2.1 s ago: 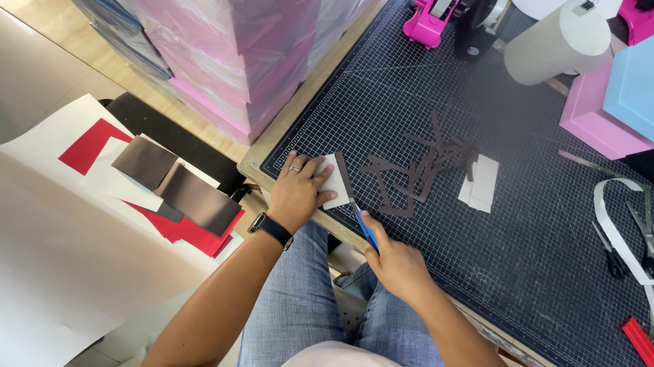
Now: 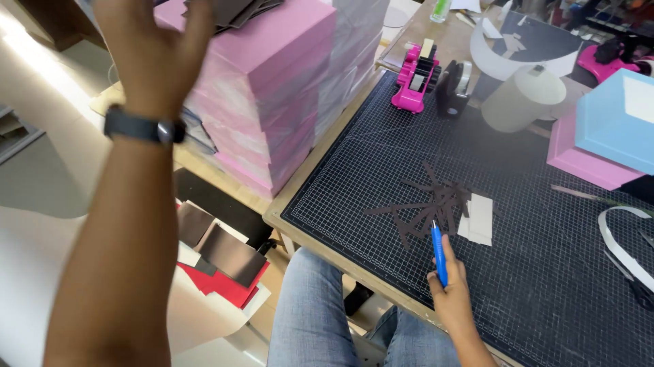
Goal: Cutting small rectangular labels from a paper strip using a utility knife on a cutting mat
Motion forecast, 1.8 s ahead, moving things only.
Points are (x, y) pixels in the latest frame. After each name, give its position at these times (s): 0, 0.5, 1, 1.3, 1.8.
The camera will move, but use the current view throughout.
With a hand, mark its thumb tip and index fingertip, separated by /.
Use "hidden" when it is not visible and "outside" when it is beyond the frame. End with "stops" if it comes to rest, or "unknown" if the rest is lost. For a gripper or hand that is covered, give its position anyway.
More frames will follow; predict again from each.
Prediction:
blue utility knife: (438, 254) (495, 261) (509, 273) stops
stack of dark brown cards: (237, 11) (292, 27) (346, 43) (377, 239) (360, 236)
right hand: (431, 272)/(448, 235) (487, 277)/(509, 254) (445, 272)/(466, 249) (371, 251)/(396, 215) (368, 244)/(369, 218)

